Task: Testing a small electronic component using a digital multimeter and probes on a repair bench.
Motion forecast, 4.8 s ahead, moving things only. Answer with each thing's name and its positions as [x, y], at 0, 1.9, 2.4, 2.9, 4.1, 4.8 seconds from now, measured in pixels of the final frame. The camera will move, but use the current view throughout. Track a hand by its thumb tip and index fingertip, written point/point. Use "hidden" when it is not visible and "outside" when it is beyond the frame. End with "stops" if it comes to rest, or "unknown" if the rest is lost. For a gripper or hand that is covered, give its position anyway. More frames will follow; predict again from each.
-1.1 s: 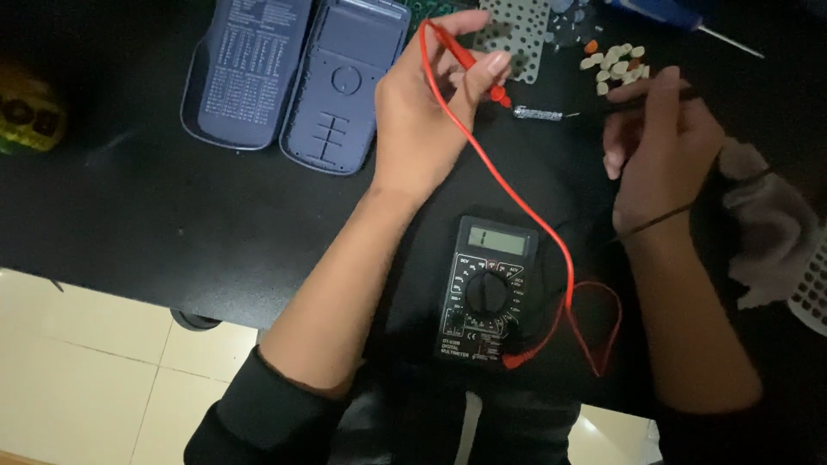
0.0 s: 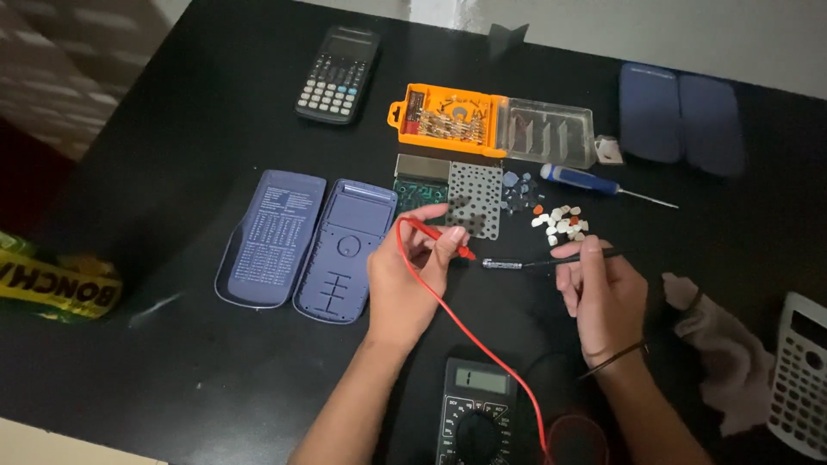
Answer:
black multimeter probe with lead: [576, 258] [568, 268] [581, 257] [601, 264] [584, 265] [585, 266]
black digital multimeter: [477, 420] hidden [506, 328] stops
right hand: [591, 235]/[554, 263] [518, 270]/[516, 253] [548, 248]/[535, 241] [607, 249]/[565, 258] [585, 250]/[549, 267] [584, 251]/[551, 264]

